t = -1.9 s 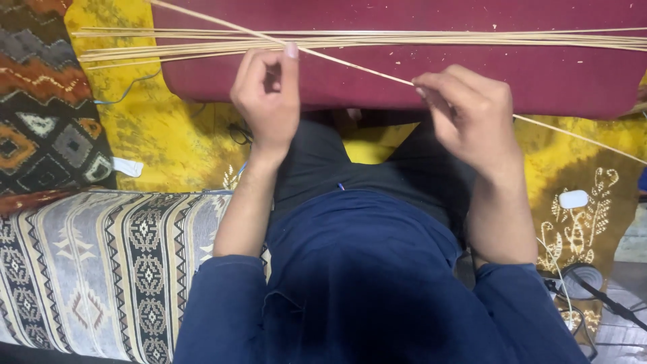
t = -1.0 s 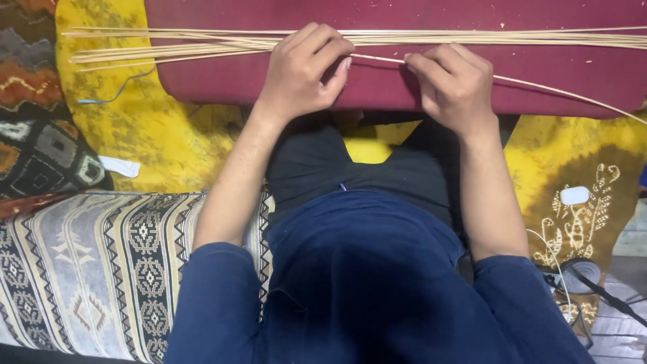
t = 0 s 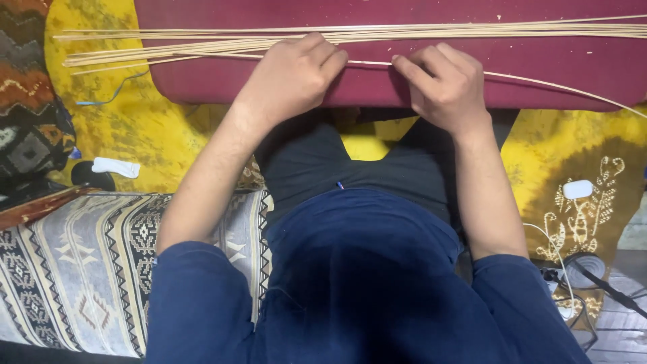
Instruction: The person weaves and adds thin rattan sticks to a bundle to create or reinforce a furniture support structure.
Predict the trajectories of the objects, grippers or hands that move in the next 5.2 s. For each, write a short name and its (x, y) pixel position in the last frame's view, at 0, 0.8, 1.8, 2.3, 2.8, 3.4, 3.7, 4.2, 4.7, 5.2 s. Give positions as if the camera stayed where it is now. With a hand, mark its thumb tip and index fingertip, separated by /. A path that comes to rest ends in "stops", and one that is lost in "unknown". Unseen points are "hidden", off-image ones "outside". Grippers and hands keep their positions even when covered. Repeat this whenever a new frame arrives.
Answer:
thin rattan stick: (389, 64) (386, 65) (388, 72) (388, 73) (388, 74) (387, 76) stops
left hand: (329, 68)/(336, 52) (326, 66)/(328, 59) (332, 64)/(326, 60) (325, 61)/(325, 61) (335, 69)/(336, 68) (343, 77)/(343, 67) (352, 89)/(345, 67) (350, 77)/(348, 71) (350, 76)/(349, 69) (337, 70)/(336, 65)
right hand: (412, 62)/(396, 58) (411, 62)/(396, 60) (412, 61)/(396, 64) (413, 64)/(397, 67) (410, 65)/(396, 69) stops

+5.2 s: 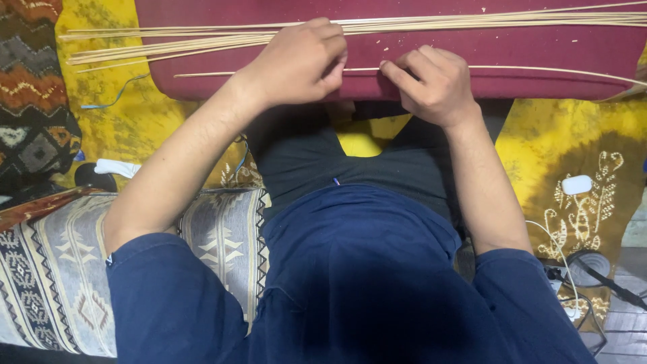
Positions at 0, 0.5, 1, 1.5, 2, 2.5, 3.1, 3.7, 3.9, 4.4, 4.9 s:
thin rattan stick: (377, 69) (380, 68) (388, 85) (389, 107) (389, 106) (390, 89) (389, 80) (377, 79) (372, 78) (367, 78) (362, 73)
left hand: (332, 62)/(331, 58) (332, 51)/(322, 53) (337, 73)/(329, 78) (342, 102)/(335, 103) (342, 97)/(339, 100) (341, 83)/(338, 77) (336, 75)/(338, 68) (325, 64)/(325, 56) (321, 71)/(322, 59) (315, 72)/(316, 57) (297, 68)/(297, 64)
right hand: (400, 63)/(386, 63) (400, 60)/(389, 62) (400, 77)/(399, 77) (414, 92)/(417, 99) (417, 92)/(420, 98) (416, 81)/(414, 76) (413, 81)/(404, 67) (384, 88)/(388, 76) (391, 85)/(385, 75) (388, 84)/(382, 75) (377, 80)/(373, 73)

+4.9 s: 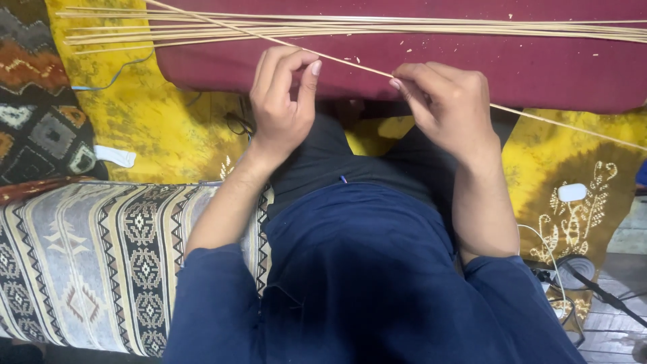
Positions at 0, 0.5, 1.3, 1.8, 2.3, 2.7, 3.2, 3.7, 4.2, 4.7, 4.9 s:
thin rattan stick: (385, 74) (378, 75) (365, 94) (361, 97) (348, 98) (356, 104) (361, 106) (372, 89) (382, 91) (386, 87) (390, 86)
left hand: (316, 63)/(316, 59) (329, 72)/(306, 72) (352, 98)/(350, 90) (356, 102)/(358, 93) (351, 104)/(352, 96) (354, 110)/(351, 102) (353, 113)/(349, 103) (324, 92)/(318, 78) (341, 89)/(338, 80) (328, 83)/(327, 73) (307, 79)/(305, 68)
right hand: (399, 82)/(396, 74) (392, 82)/(390, 73) (376, 103)/(376, 94) (378, 92)/(377, 87) (368, 95)/(373, 99) (369, 102)/(372, 100) (378, 112)/(377, 106) (420, 93)/(419, 81) (415, 90)/(412, 94) (424, 87)/(420, 93) (437, 93)/(434, 88)

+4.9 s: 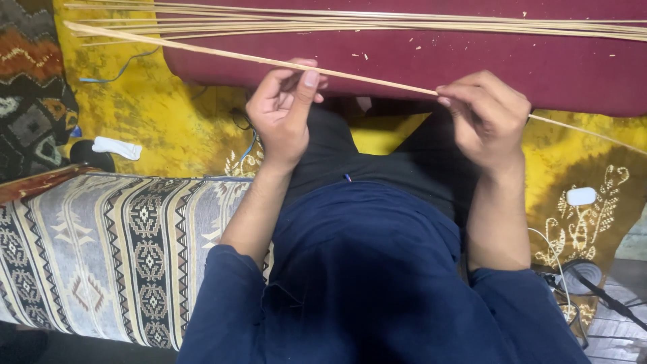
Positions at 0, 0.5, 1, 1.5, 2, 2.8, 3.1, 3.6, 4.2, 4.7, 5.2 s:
left hand: (313, 79)/(311, 67) (313, 89)/(312, 73) (316, 93)/(313, 78) (312, 79)/(308, 68) (313, 73)/(305, 71) (318, 87)/(301, 65) stops
right hand: (444, 94)/(441, 89) (457, 96)/(458, 97) (461, 96)/(455, 101) (463, 94)/(452, 104) (463, 95)/(455, 99) (454, 101)/(455, 101) stops

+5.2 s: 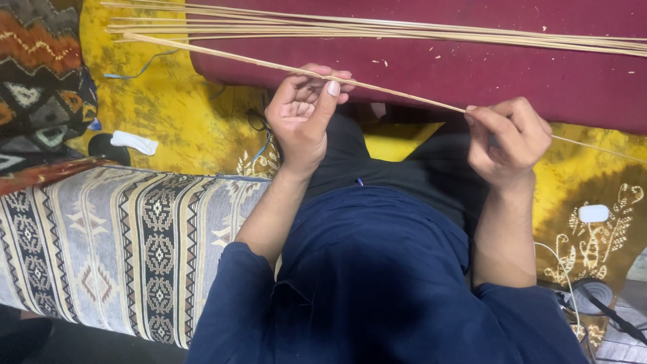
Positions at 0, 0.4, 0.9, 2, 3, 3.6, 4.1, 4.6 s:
left hand: (335, 88)/(328, 72) (334, 84)/(327, 71) (333, 83)/(326, 69) (326, 84)/(326, 73) (316, 73)/(326, 66) (298, 73)/(315, 53) (289, 78)/(292, 57) (288, 74)/(297, 61)

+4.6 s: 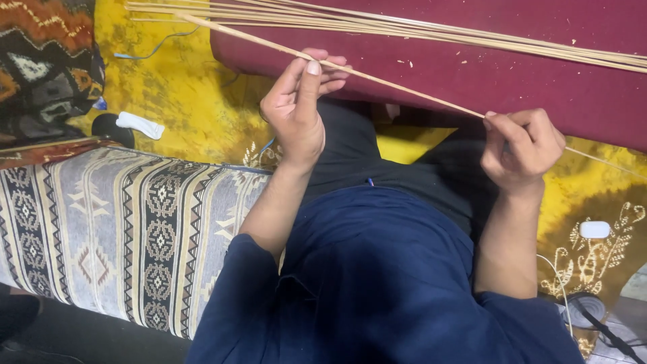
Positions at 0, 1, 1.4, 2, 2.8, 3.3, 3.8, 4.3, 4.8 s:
thin rattan stick: (437, 100) (441, 97) (439, 103) (439, 104) (387, 118) (382, 121) (386, 120) (393, 123) (398, 126)
left hand: (316, 66)/(326, 54) (320, 71)/(329, 49) (318, 71)/(330, 55) (312, 68)/(325, 55) (350, 117)/(360, 101) (345, 124)/(357, 113) (348, 119)/(361, 103) (347, 119)/(362, 107) (349, 124)/(364, 109)
right hand: (493, 112)/(491, 114) (499, 111)/(498, 111) (493, 119)/(493, 116) (494, 114)/(494, 117) (407, 115)/(396, 108) (402, 112)/(394, 111) (407, 109)/(399, 110) (411, 114)/(405, 116) (418, 130)/(409, 120)

